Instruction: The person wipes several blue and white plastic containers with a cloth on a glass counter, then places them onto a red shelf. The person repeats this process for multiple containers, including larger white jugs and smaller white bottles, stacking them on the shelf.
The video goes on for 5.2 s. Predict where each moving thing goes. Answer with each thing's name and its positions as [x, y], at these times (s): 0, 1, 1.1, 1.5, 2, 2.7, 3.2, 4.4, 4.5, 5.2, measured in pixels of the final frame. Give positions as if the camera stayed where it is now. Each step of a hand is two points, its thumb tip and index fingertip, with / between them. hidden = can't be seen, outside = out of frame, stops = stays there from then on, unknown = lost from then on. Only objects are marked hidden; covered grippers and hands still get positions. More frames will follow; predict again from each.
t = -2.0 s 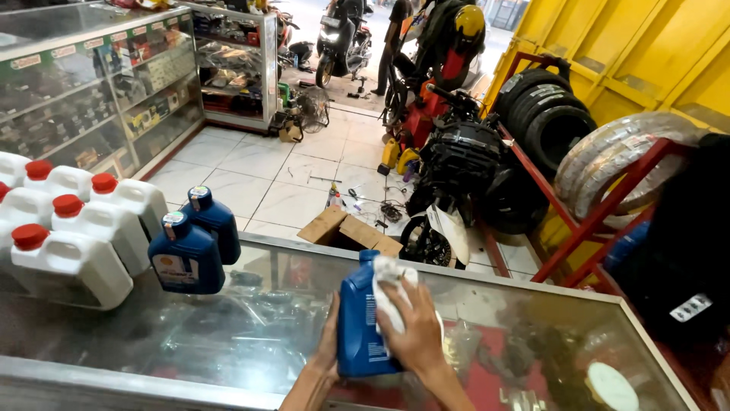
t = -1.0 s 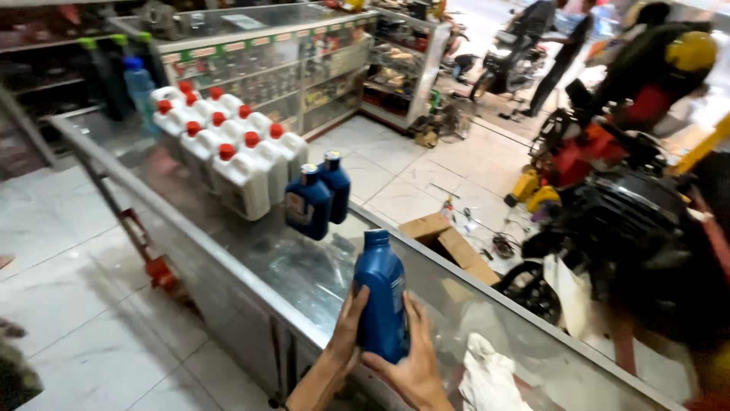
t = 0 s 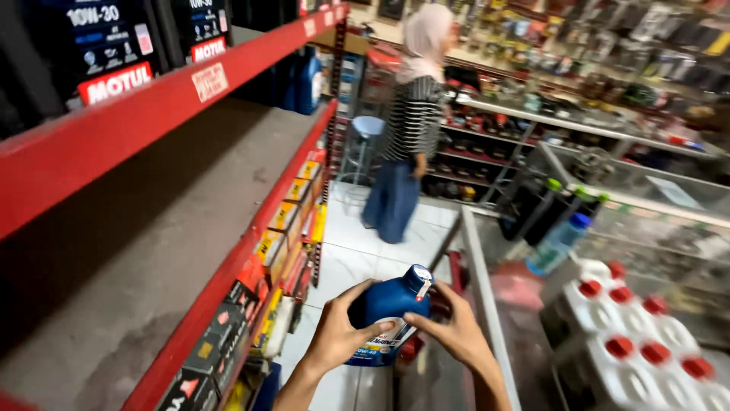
blue Shell oil bottle: [388, 317] [345, 125] [330, 112] [263, 95] [217, 103] [200, 97] hidden hidden hidden hidden
left hand: [394, 326]/[379, 285] [351, 137]/[322, 114] [331, 127]/[302, 101] [289, 120]/[257, 95] [211, 104]/[189, 87] [191, 106]/[169, 91] [178, 105]/[160, 97] outside outside outside
right hand: [409, 318]/[419, 283] [347, 105]/[344, 93] [328, 93]/[327, 79] [255, 66]/[252, 53] [204, 56]/[201, 47] [188, 49]/[186, 42] [200, 74]/[196, 63] outside outside outside

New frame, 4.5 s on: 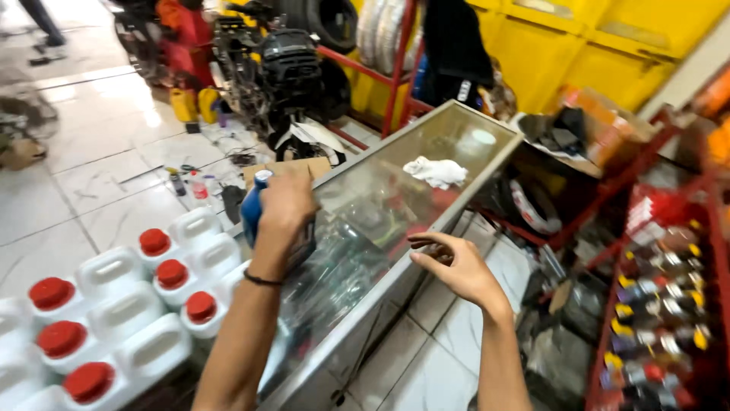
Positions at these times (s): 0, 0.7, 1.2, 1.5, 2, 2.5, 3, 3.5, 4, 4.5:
blue Shell oil bottle: [294, 237] [385, 206] [405, 172] [402, 191] [403, 196] [389, 205] [391, 200] [385, 182] [397, 169] [397, 174]
white cloth: [436, 171] [436, 171] [436, 171] [436, 171] [440, 151] [430, 161] [397, 156] [404, 172] [407, 169] [424, 177]
left hand: [314, 201]/[307, 183] [384, 184]/[374, 169] [395, 170]/[388, 167] [385, 190]/[392, 188] [390, 199]/[391, 187] [381, 202]/[381, 198] [381, 201]/[384, 202] [387, 177]/[363, 181] [431, 155]/[376, 154] [410, 180]/[382, 163]
right hand: [414, 257]/[413, 244] [393, 215]/[384, 175] [408, 151]/[397, 151] [421, 183]/[411, 173] [442, 168]/[433, 151] [428, 188]/[412, 169] [390, 136]/[373, 159] [401, 162]/[380, 173] [406, 154]/[388, 164] [402, 161]/[385, 169]

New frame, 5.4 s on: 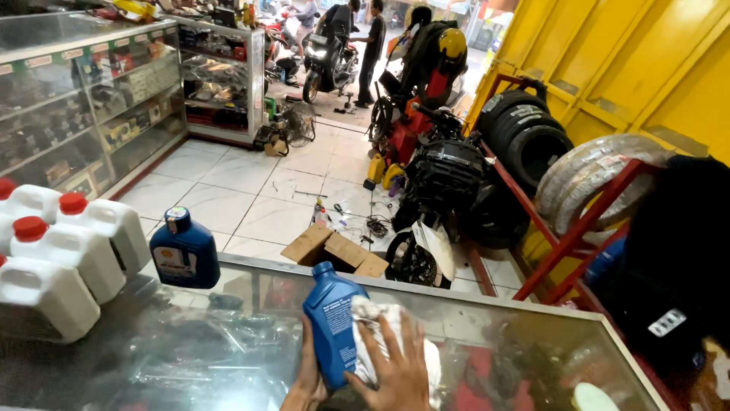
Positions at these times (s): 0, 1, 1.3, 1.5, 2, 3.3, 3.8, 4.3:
blue Shell oil bottle: [339, 326] [370, 338] [333, 349] [307, 366] [84, 409] hidden hidden hidden
white cloth: [394, 342] [397, 330] [410, 340] [413, 349] stops
left hand: [305, 320]/[347, 315] [337, 330]/[367, 322] [305, 344]/[325, 332] [303, 360]/[294, 331] outside unknown
right hand: [349, 369]/[366, 324] [385, 294]/[380, 292] [378, 337]/[379, 319] [353, 331]/[350, 315] [110, 407]/[133, 355] unknown

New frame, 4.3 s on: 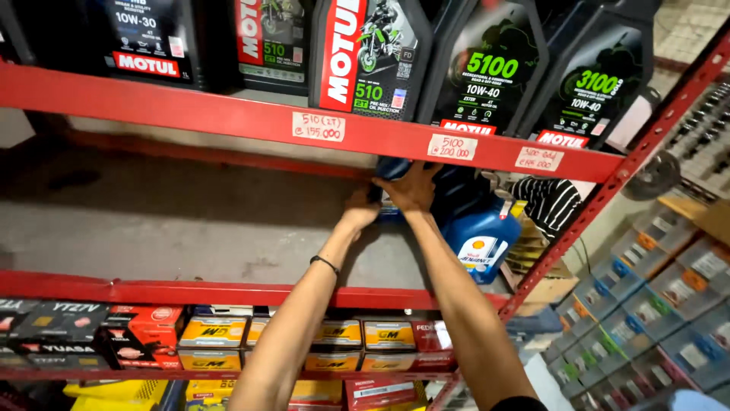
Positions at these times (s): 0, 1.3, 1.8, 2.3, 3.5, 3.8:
left hand: [375, 202]/[375, 193] [374, 207]/[380, 192] [21, 343]/[24, 296] unknown
right hand: [374, 183]/[426, 147] [382, 203]/[384, 185] [77, 296]/[62, 288] unknown

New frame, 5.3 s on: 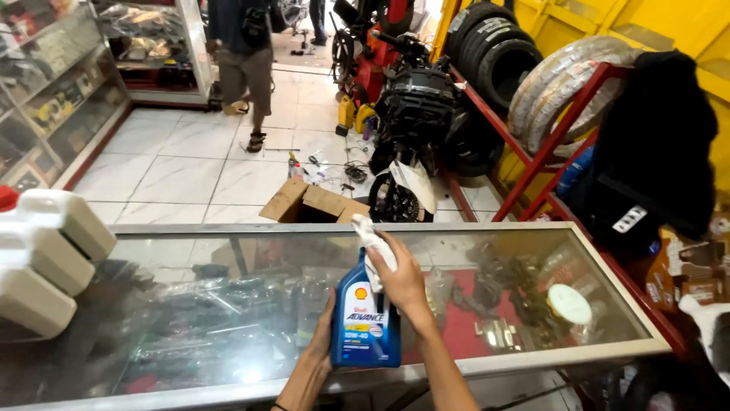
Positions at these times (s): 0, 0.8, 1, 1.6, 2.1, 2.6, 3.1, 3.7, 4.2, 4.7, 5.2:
blue Shell oil bottle: [366, 314] [391, 280] [394, 292] [361, 268] [314, 273] [239, 283] [200, 290] [273, 302] [294, 312] [255, 300] [159, 304]
white cloth: [375, 249] [419, 328] [425, 340] [405, 306] [356, 276] [241, 338] [179, 344] [284, 300] [350, 282] [365, 288] [365, 288]
left hand: [333, 287]/[369, 296] [352, 272]/[362, 252] [373, 282]/[347, 234] [353, 256]/[339, 247] [268, 268]/[315, 249] [201, 282]/[246, 257] [152, 288]/[211, 274] [230, 292]/[274, 272] [242, 307]/[285, 282] [193, 302]/[244, 270] [101, 307]/[110, 266]
right hand: [371, 250]/[379, 231] [442, 295]/[412, 289] [428, 293]/[405, 296] [413, 293]/[412, 275] [331, 305]/[339, 267] [233, 391]/[202, 355] [155, 398]/[131, 360] [272, 341]/[258, 307] [333, 286]/[331, 266] [280, 299]/[278, 261] [158, 354]/[166, 282]

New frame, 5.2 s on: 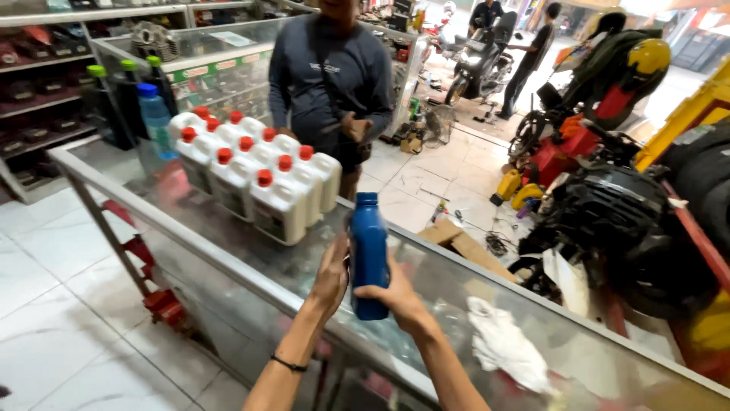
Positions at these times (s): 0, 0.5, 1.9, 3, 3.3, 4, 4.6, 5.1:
blue Shell oil bottle: [368, 258] [181, 206] outside outside outside outside hidden hidden
left hand: [351, 239]/[353, 218] [156, 190]/[162, 172] outside outside outside outside outside [58, 317]/[91, 345]
right hand: [358, 291]/[373, 246] [208, 210]/[199, 209] outside unknown

